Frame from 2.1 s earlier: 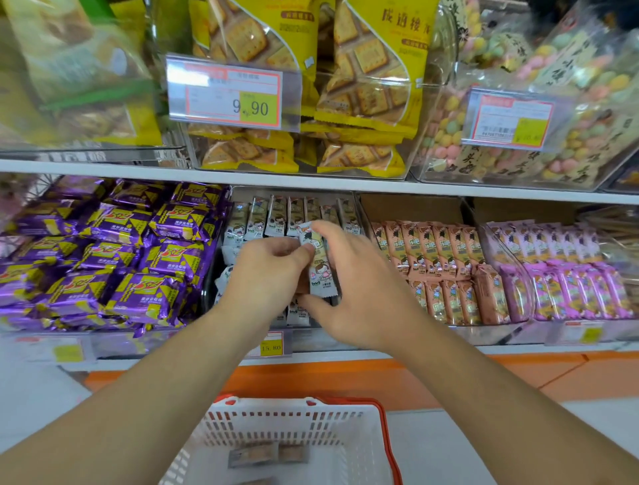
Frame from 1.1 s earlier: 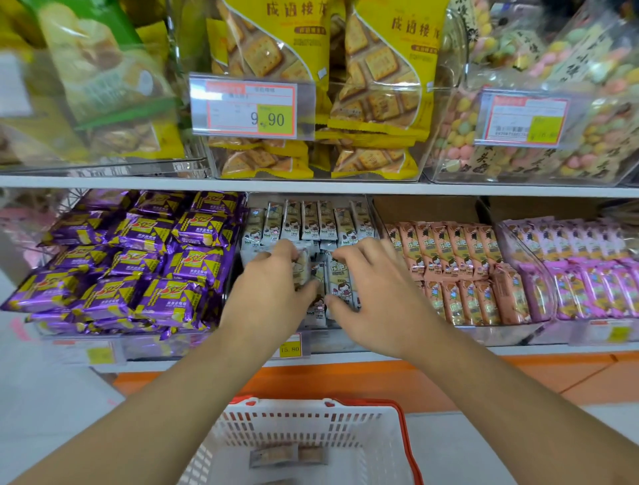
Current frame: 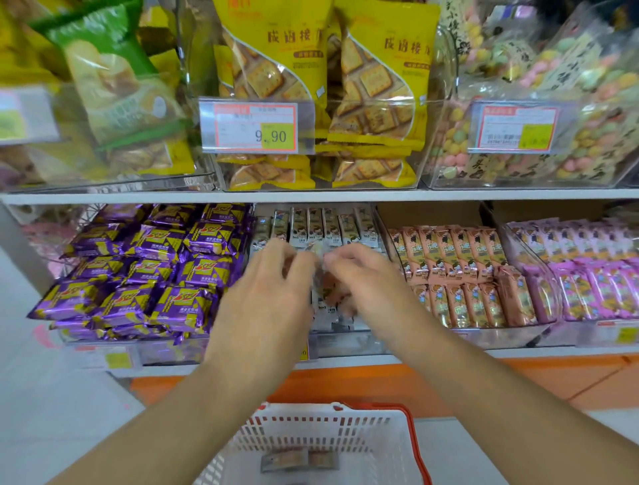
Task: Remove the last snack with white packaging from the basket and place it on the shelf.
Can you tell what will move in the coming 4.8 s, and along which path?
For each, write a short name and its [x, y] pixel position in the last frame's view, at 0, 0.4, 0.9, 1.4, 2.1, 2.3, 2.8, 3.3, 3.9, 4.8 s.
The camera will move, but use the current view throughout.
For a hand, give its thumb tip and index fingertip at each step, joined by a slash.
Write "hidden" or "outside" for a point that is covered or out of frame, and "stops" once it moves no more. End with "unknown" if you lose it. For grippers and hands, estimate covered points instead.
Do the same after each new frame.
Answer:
white snack packet: [323, 275] [323, 274] [326, 289] [326, 289] [326, 289] [326, 289] [326, 289] [326, 289] [326, 289] hidden
white snack packet: hidden hidden hidden hidden outside outside outside outside outside [261, 338]
white snack packet: hidden hidden hidden hidden outside outside outside outside [327, 441] [232, 385]
white snack packet: hidden hidden hidden hidden outside outside outside outside [268, 463] [160, 363]
left hand: [293, 301]/[304, 266] [342, 321]/[310, 261] [312, 295]/[288, 271] [301, 296]/[292, 312] [294, 421]/[297, 425] outside outside outside [303, 417]/[321, 406] [255, 348]/[279, 337]
right hand: [324, 258]/[321, 262] [323, 260]/[326, 254] [357, 264]/[352, 261] [385, 283]/[382, 259] [350, 428]/[335, 436] outside outside outside [310, 444]/[317, 371] [262, 351]/[254, 290]

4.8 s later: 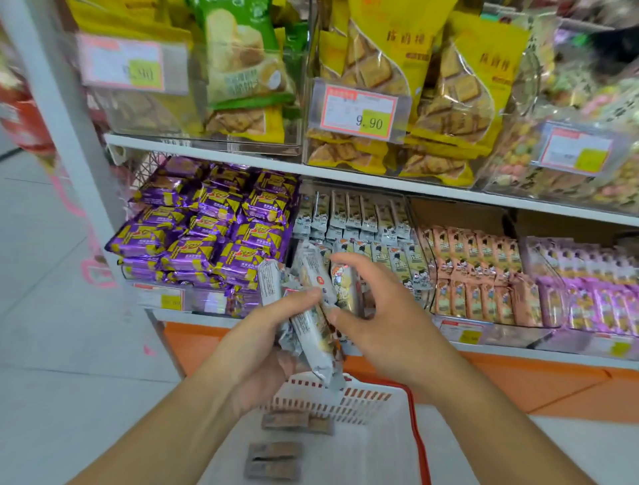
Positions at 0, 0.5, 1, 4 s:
white snack packet: [345, 290] [351, 279] [321, 239] [325, 250]
white snack packet: [316, 325] [298, 332] [282, 339] [308, 375]
white snack packet: [273, 295] [261, 287] [251, 279] [287, 297]
right hand: [327, 306]/[328, 254] [335, 301]/[347, 240] [306, 258]/[324, 209] [315, 324]/[313, 255]

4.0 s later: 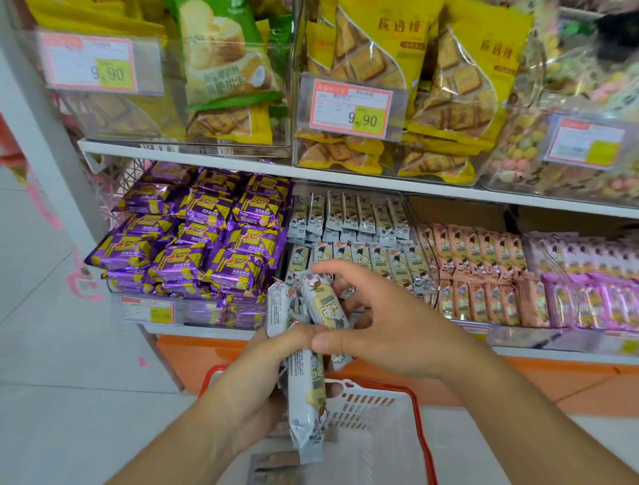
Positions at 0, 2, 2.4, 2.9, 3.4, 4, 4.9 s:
white snack packet: [326, 312] [294, 260] hidden hidden hidden hidden hidden
white snack packet: [306, 395] [303, 347] [372, 289] [370, 277] [395, 229] [400, 212] [403, 212]
white snack packet: hidden hidden hidden hidden [343, 295] [354, 280] [346, 279]
white snack packet: [280, 312] [258, 292] [314, 271] [316, 269] [317, 266] [326, 259] [315, 255]
left hand: [333, 342]/[338, 336] [320, 285]/[318, 289] [370, 277]/[370, 280] unknown
right hand: [311, 339]/[307, 264] [302, 365]/[324, 336] [359, 300]/[380, 279] [356, 324]/[365, 234] [382, 246]/[402, 203] [399, 223]/[395, 182] [391, 243]/[375, 214]

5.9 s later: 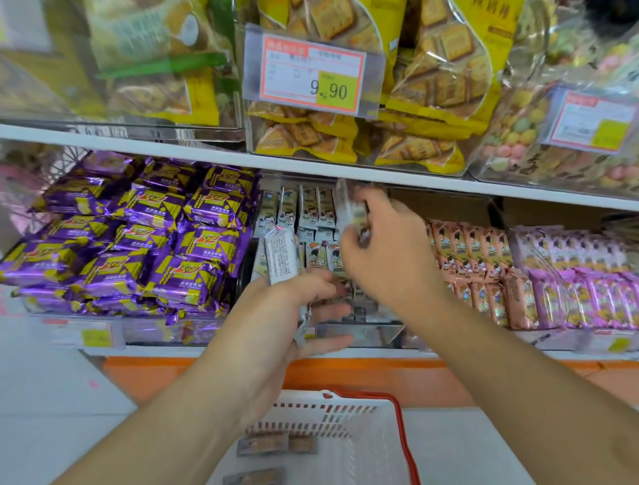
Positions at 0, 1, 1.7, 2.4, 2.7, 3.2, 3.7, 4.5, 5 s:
white snack packet: [350, 210] [359, 204] [367, 206] stops
white snack packet: [284, 262] [289, 262] [317, 299] [364, 208] [359, 209] [351, 205] stops
bunch of white snack packets: [268, 457] [268, 457] [268, 457] [268, 457] [268, 457] [268, 457] [268, 457] [268, 457] outside
left hand: [329, 296]/[339, 274] [335, 293]/[350, 283] [334, 246]/[361, 250] [342, 197]/[320, 213] [351, 185]/[333, 192] [349, 213]/[341, 212] [304, 318]/[312, 275] outside/[251, 437] outside/[251, 473]
right hand: [351, 226]/[352, 193] [352, 216]/[361, 197] [308, 357]/[314, 222] [379, 244]/[380, 186] [383, 241]/[370, 191] [402, 234]/[397, 203] [372, 316]/[371, 252] outside/[280, 428] outside/[296, 480]

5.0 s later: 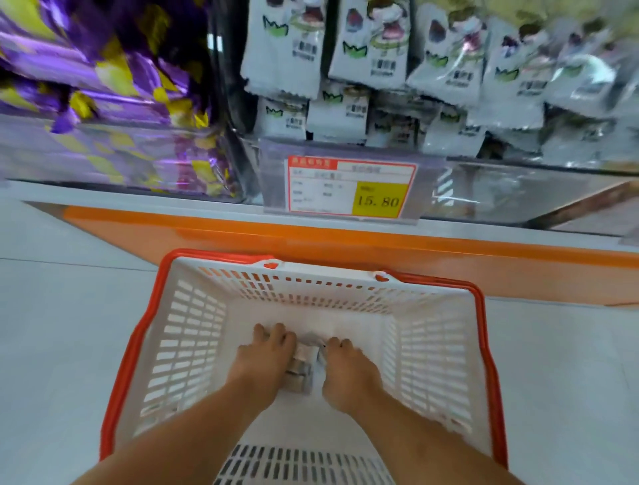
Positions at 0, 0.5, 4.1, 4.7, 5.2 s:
bunch of white snack packets: [305, 363] [343, 402] hidden hidden outside
left hand: [266, 380]/[283, 340] outside/[351, 414] unknown
right hand: [331, 374]/[332, 350] [390, 425]/[332, 396] outside unknown

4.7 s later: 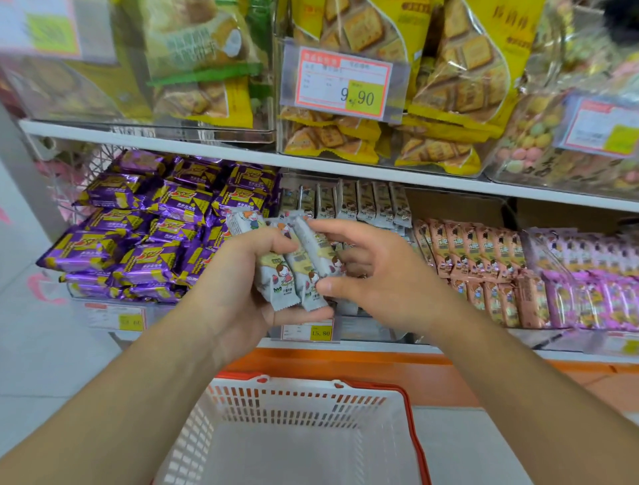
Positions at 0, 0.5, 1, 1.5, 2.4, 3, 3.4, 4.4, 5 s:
bunch of white snack packets: [282, 260] [270, 251] [287, 256] [288, 257] [274, 260] [275, 258] [276, 256] [304, 245] [286, 199]
white snack packet: [319, 250] [308, 226] [318, 195] [324, 202] hidden hidden hidden hidden hidden
white snack packet: [300, 265] [290, 245] [303, 249] [307, 250] [329, 236] [306, 198] [311, 201] hidden hidden
left hand: [299, 250]/[323, 245] [298, 232]/[303, 234] [306, 244]/[312, 255] [316, 239]/[323, 242] [316, 267]/[319, 253] unknown
right hand: [319, 283]/[307, 221] [302, 243]/[290, 198] [311, 213]/[316, 181] [333, 215]/[330, 202] [334, 265]/[333, 227] [301, 204]/[308, 192] [334, 212]/[327, 193] [310, 283]/[305, 232] [279, 210]/[285, 187]

